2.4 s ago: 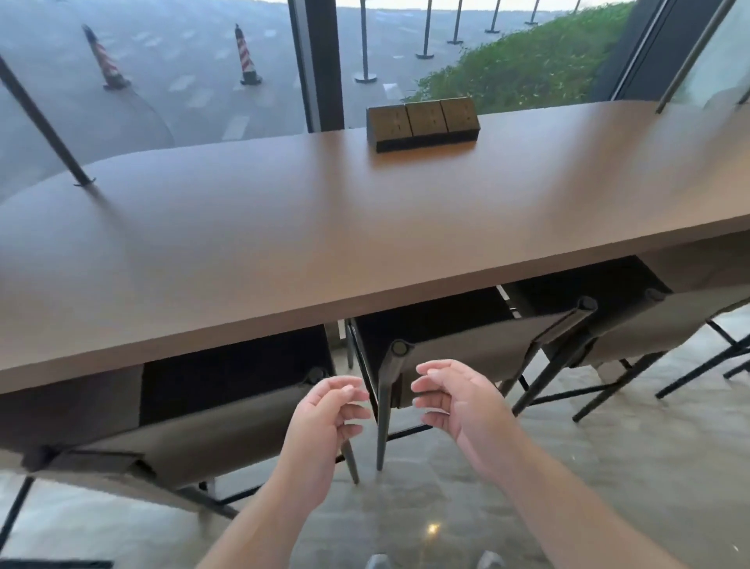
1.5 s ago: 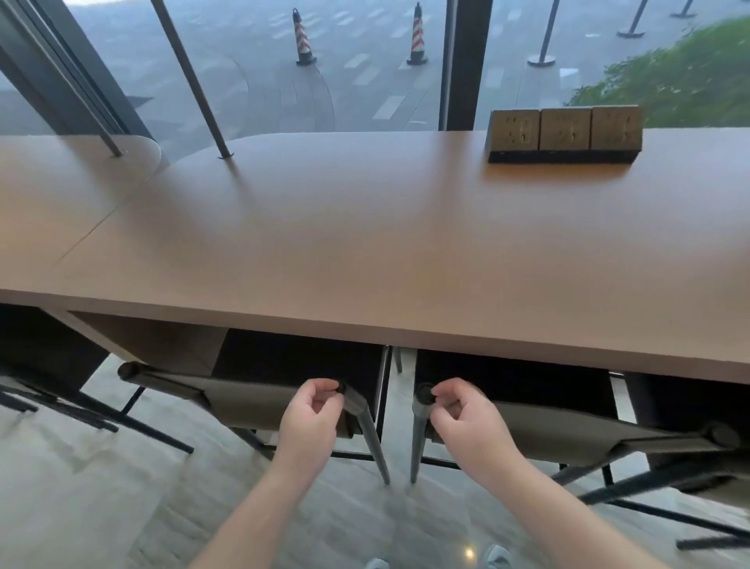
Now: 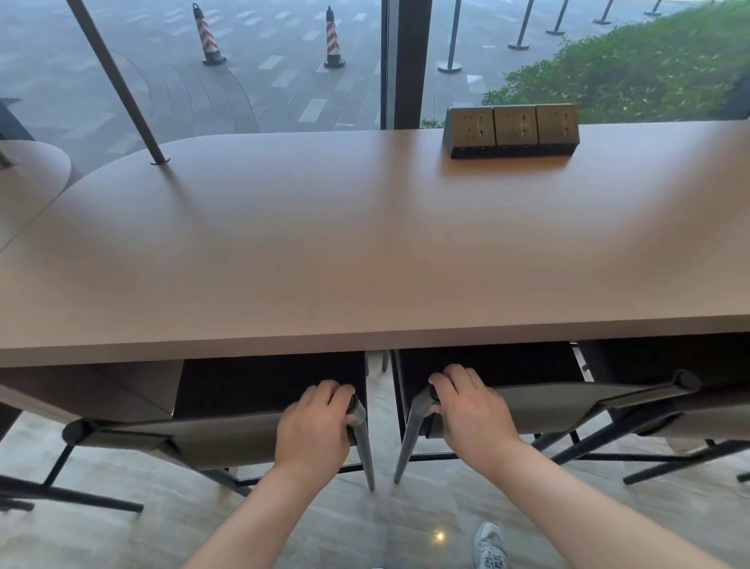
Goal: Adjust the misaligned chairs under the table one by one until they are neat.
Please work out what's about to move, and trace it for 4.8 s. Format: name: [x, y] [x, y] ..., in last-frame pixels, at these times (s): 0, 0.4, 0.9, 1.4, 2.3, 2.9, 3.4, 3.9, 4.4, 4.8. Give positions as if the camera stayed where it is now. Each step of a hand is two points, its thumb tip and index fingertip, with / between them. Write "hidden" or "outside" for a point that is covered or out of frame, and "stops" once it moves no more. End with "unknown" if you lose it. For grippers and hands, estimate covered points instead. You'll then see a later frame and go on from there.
dark bar chair with gray backrest: [234, 428] [238, 430] [239, 432] [421, 415] stops
dark bar chair with gray backrest: [521, 399] [521, 400] [523, 398] [524, 395] [524, 395] [524, 395] [524, 395] [540, 397] [509, 399] [508, 401]
dark bar chair with gray backrest: [697, 405] [697, 405] [697, 405] [697, 405] [697, 405] [697, 405] [697, 405] outside [734, 407] [737, 404]
left hand: [342, 429]/[347, 404] [344, 425]/[350, 402] [347, 422]/[347, 393] [394, 417]/[403, 406] outside outside outside [748, 393]/[738, 371] [691, 398]/[684, 377] [663, 405]/[684, 377]
right hand: [450, 430]/[439, 391] [446, 425]/[438, 392] [445, 420]/[441, 388] [463, 418]/[462, 397] outside outside outside outside outside outside

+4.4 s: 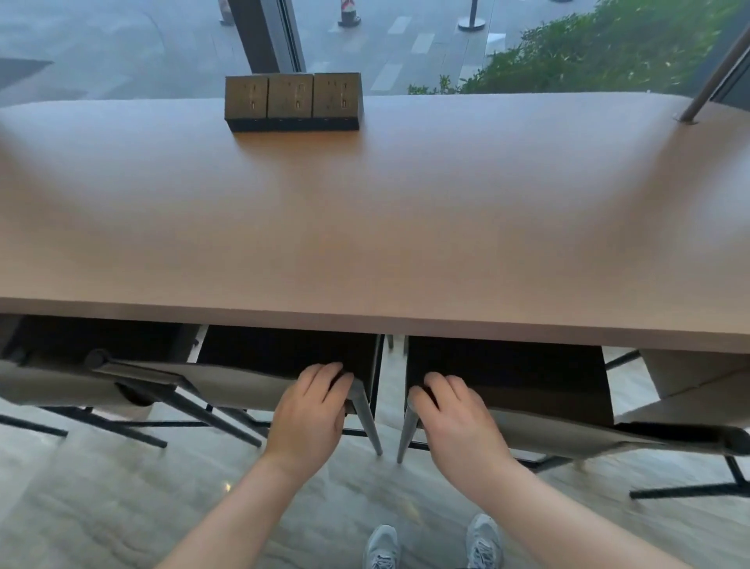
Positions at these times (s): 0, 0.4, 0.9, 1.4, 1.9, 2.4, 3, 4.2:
dark bar chair with gray backrest: [252, 379] [252, 382] [239, 384] [236, 390] [288, 396] stops
dark bar chair with gray backrest: [533, 419] [534, 417] [529, 411] [533, 409] [509, 408] [510, 411] [503, 415] [521, 411]
left hand: [331, 398]/[344, 377] [320, 402]/[345, 377] [322, 407]/[345, 380] [354, 409]/[369, 386] [430, 448]/[444, 394] [427, 452]/[443, 389] [411, 452]/[423, 390] [420, 465]/[443, 387]
right hand: [452, 442]/[423, 402] [449, 441]/[423, 402] [443, 428]/[418, 393] [451, 434]/[429, 391] [680, 483]/[676, 439] [685, 487]/[676, 430] [649, 460]/[641, 409] [668, 462]/[648, 407]

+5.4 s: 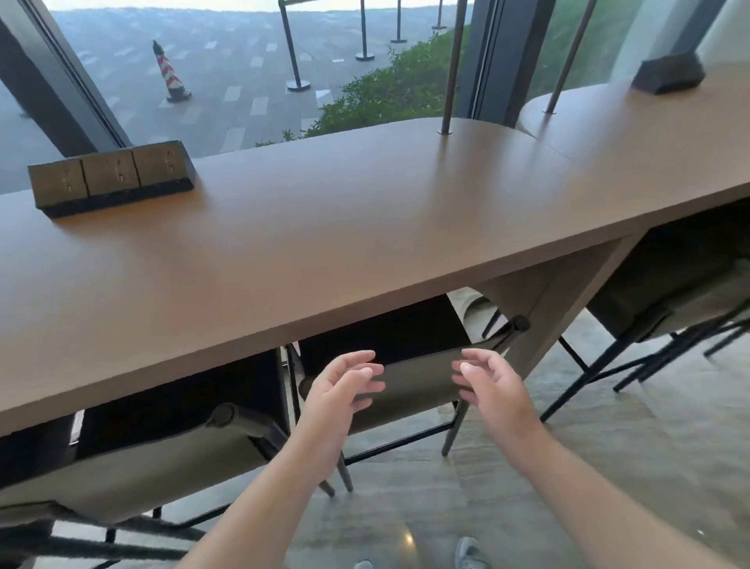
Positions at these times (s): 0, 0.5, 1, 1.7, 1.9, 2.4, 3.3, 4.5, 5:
dark bar chair with gray backrest: [680, 282] [680, 282] [680, 282] [680, 282] [680, 282] [680, 282] [680, 282] outside outside
dark bar chair with gray backrest: [736, 264] [736, 264] [736, 264] [736, 264] [736, 264] [736, 264] [736, 264] outside outside
left hand: [364, 373]/[376, 356] [519, 402]/[535, 387] outside outside outside outside outside outside outside
right hand: [464, 366]/[458, 352] [612, 401]/[595, 388] outside outside outside outside outside outside outside

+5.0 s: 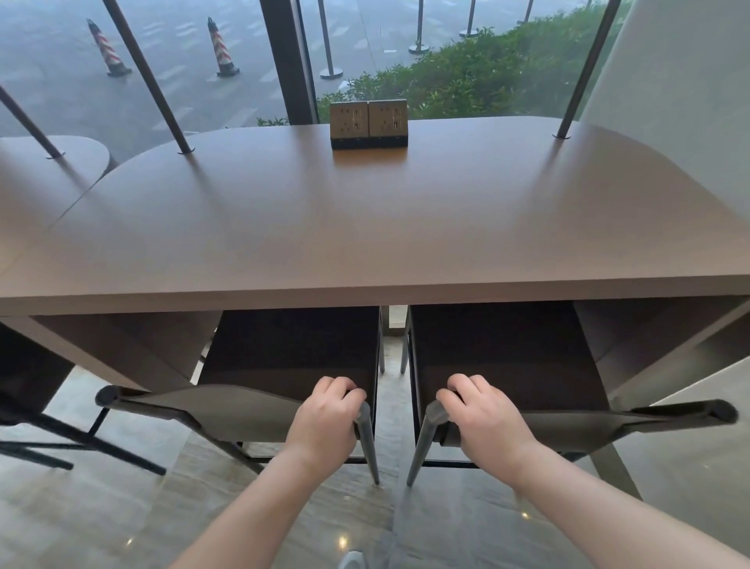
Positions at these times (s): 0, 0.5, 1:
left hand: [335, 431]/[354, 412] [346, 421]/[362, 403] [383, 404]/[381, 377]
right hand: [484, 435]/[452, 407] [474, 428]/[445, 402] [442, 422]/[431, 384]

